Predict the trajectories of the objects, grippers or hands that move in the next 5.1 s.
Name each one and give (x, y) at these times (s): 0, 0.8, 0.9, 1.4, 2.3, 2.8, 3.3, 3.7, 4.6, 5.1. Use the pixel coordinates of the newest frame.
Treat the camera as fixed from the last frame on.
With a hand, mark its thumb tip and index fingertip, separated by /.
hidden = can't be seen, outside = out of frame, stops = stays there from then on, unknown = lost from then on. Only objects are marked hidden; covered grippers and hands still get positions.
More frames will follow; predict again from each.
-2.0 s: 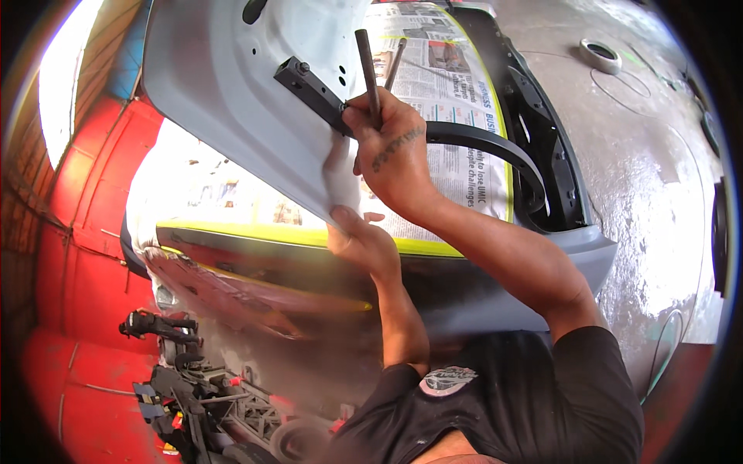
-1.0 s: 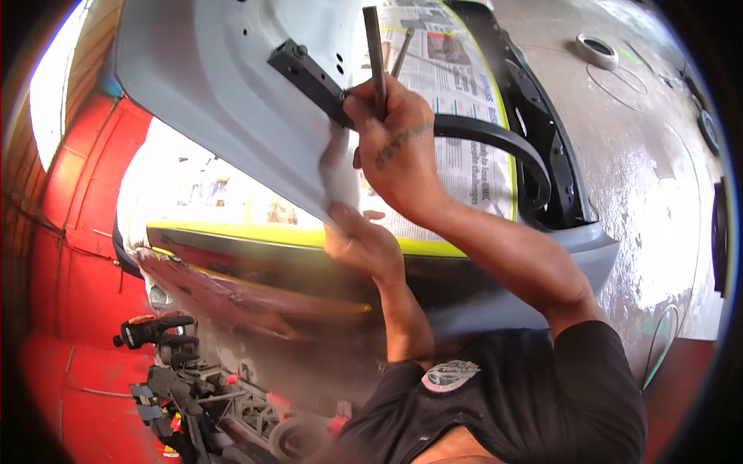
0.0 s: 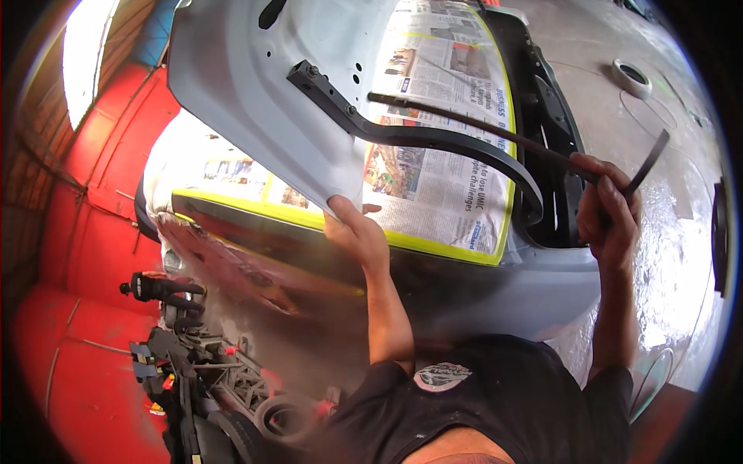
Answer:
T-handle socket wrench: (517, 139) (500, 114) (501, 109) (498, 95) (513, 93) (486, 72) (478, 37) (497, 55) (389, 62) (360, 60)
grey car trunk lid: (281, 72) (279, 76) (279, 74) (275, 75) (283, 58) (285, 59) (285, 59) (285, 62) (298, 53) (290, 59)
left hand: (330, 198)/(338, 185) (330, 198)/(331, 184) (331, 198)/(331, 184) (329, 200)/(333, 186) (331, 200)/(340, 188) (332, 201)/(339, 188) (332, 199)/(339, 187) (331, 203)/(339, 189) (344, 188)/(356, 176) (346, 188)/(365, 182)
right hand: (607, 175)/(575, 157) (601, 110)/(558, 121) (602, 104)/(560, 121) (594, 97)/(573, 101) (618, 133)/(596, 110) (598, 93)/(573, 85) (591, 25)/(564, 24) (616, 82)/(594, 60) (336, 102)/(362, 84) (322, 85)/(344, 89)

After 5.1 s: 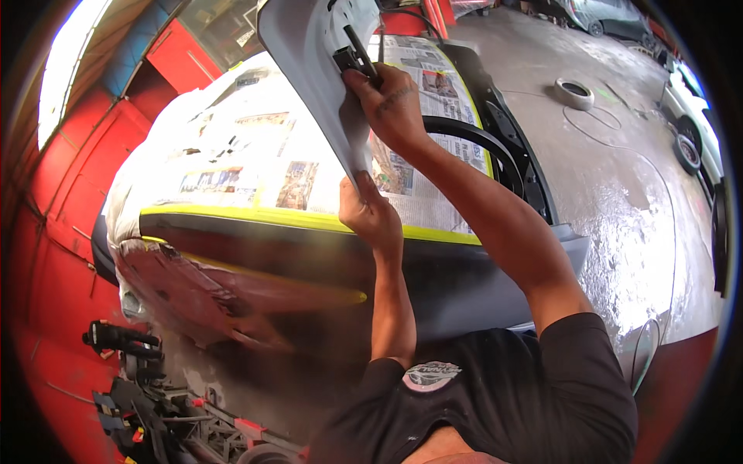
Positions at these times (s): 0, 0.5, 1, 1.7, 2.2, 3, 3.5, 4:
T-handle socket wrench: (381, 60) (372, 58) (367, 59) (373, 62) (367, 55) (375, 58) (442, 62) (374, 54)
grey car trunk lid: (319, 52) (319, 54) (314, 64) (330, 47) (326, 40) (327, 36) (300, 52) (314, 40)
left hand: (361, 174)/(369, 176) (342, 159)/(360, 152) (362, 148)/(369, 162) (368, 154)/(368, 165) (369, 152)/(366, 168) (352, 147)/(366, 166) (341, 168)/(358, 178) (352, 162)/(365, 172)
right hand: (347, 77)/(359, 86) (353, 73)/(362, 88) (346, 76)/(358, 86) (353, 70)/(363, 83) (346, 69)/(360, 78) (340, 77)/(354, 85) (449, 81)/(435, 74) (352, 84)/(356, 71)

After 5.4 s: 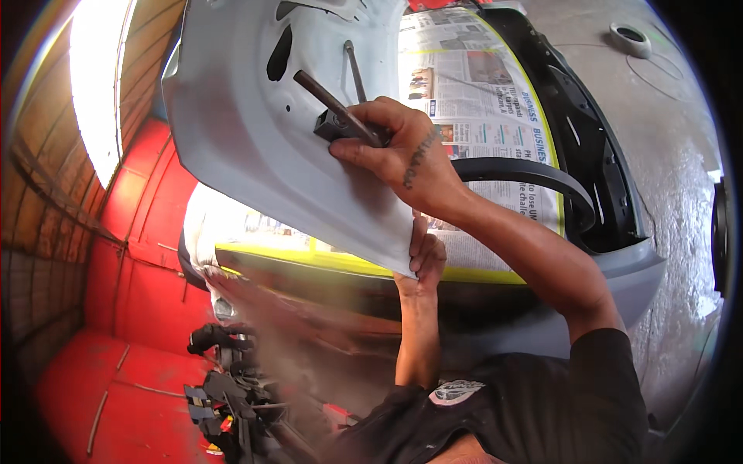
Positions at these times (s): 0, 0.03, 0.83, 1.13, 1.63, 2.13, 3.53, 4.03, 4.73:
T-handle socket wrench: (361, 96) (360, 96) (374, 90) (548, 91) (560, 91) (556, 85) (530, 48) (528, 48) (518, 30)
grey car trunk lid: (296, 99) (296, 98) (303, 95) (304, 95) (306, 93) (308, 92) (314, 93) (317, 86) (314, 94)
right hand: (340, 153)/(346, 130) (339, 154)/(345, 130) (363, 140)/(365, 111) (618, 134)/(584, 96) (678, 125)/(644, 94) (667, 102)/(628, 79) (640, 28)/(624, 4) unknown

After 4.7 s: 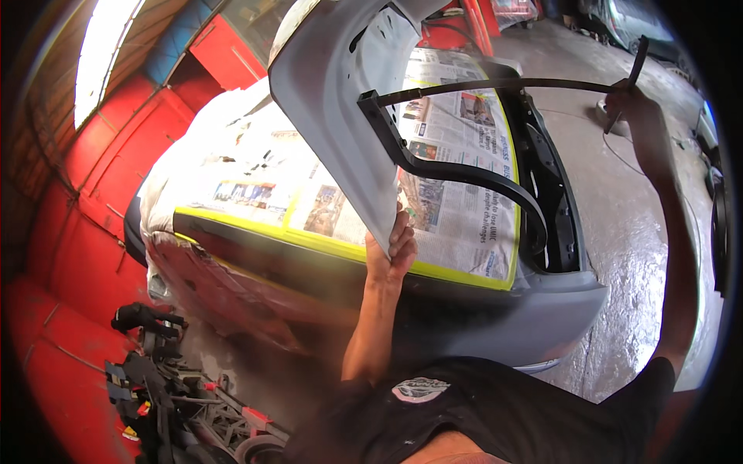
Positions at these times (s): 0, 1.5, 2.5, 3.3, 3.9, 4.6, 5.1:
T-handle socket wrench: (517, 82) (553, 75) (524, 126) (522, 117) (538, 124) (506, 121) (519, 120)
grey car trunk lid: (342, 81) (363, 100) (367, 132) (377, 142) (383, 117) (350, 143) (358, 142)
left hand: (380, 211)/(396, 210) (387, 200)/(396, 195) (391, 206)/(398, 212) (388, 201)/(394, 211) (390, 196)/(401, 205) (378, 207)/(399, 203) (382, 203)/(402, 200)
right hand: (612, 102)/(607, 104) (644, 108)/(626, 108) (629, 146)/(610, 134) (606, 125)/(605, 112) (617, 162)/(606, 125) (582, 114)/(571, 112) (620, 120)/(586, 113)

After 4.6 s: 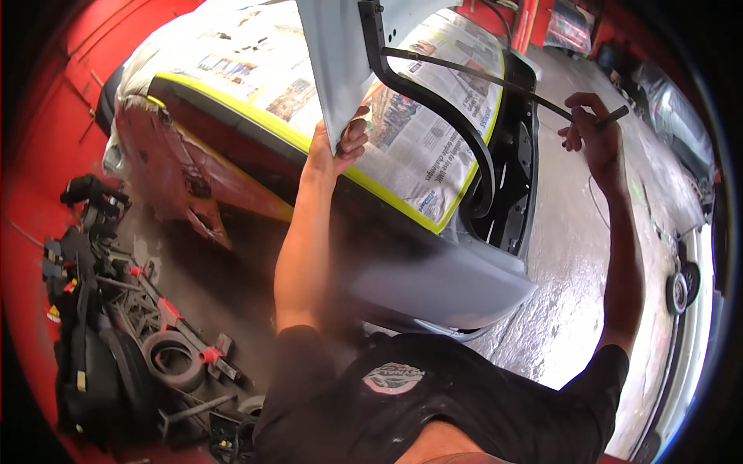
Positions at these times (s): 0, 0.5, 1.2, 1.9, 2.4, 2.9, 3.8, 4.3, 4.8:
T-handle socket wrench: (499, 81) (512, 84) (534, 83) (511, 84) (500, 83) (499, 82) (506, 83) (500, 46) (495, 32)
grey car trunk lid: (346, 41) (354, 44) (374, 58) (362, 20) stops
left hand: (347, 106)/(368, 111) (352, 105)/(372, 111) (349, 118)/(364, 113) (463, 54)/(493, 74) (437, 51)/(465, 68) (443, 51)/(468, 69) (431, 46)/(442, 57) (430, 15)/(445, 24) (630, 143)/(625, 76)
right hand: (575, 110)/(566, 105) (611, 130)/(580, 111) (619, 113)/(597, 124) (604, 110)/(593, 105) (553, 115)/(549, 90) (550, 108)/(554, 98) (561, 119)/(563, 102) (567, 89)/(567, 68) (576, 87)/(576, 67)

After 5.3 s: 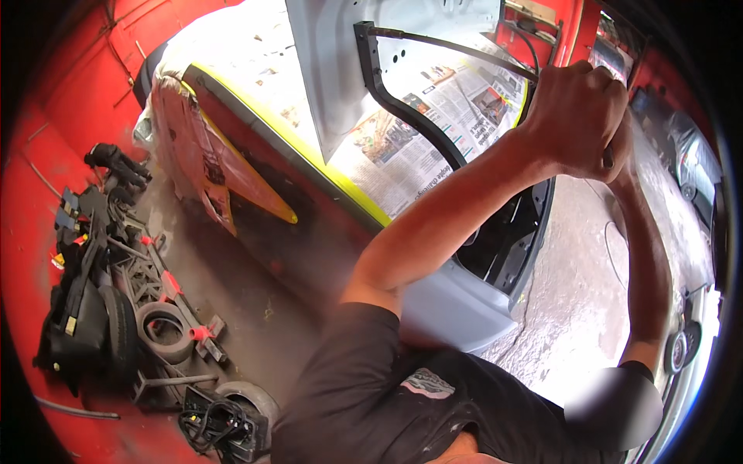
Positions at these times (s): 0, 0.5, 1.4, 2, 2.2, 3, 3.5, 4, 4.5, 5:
T-handle socket wrench: (482, 55) (551, 85) (655, 227) (689, 179) (689, 155) (575, 134) (574, 151) stops
grey car trunk lid: (371, 29) (371, 29) outside (539, 59) (544, 154) (464, 194) (459, 198) (462, 200) (478, 203) (474, 200)
left hand: (610, 129)/(607, 110) (604, 171)/(644, 85) outside (705, 244)/(687, 200) (645, 299)/(633, 284) (530, 327)/(523, 313) (521, 325)/(513, 310) (509, 321)/(501, 318) (506, 319)/(498, 314) (500, 317)/(490, 318)
right hand: (568, 129)/(576, 89) (598, 124)/(598, 116) (662, 255)/(653, 242) (679, 191)/(671, 178) (683, 167)/(673, 152) (580, 154)/(571, 144) (578, 168)/(570, 161) stops

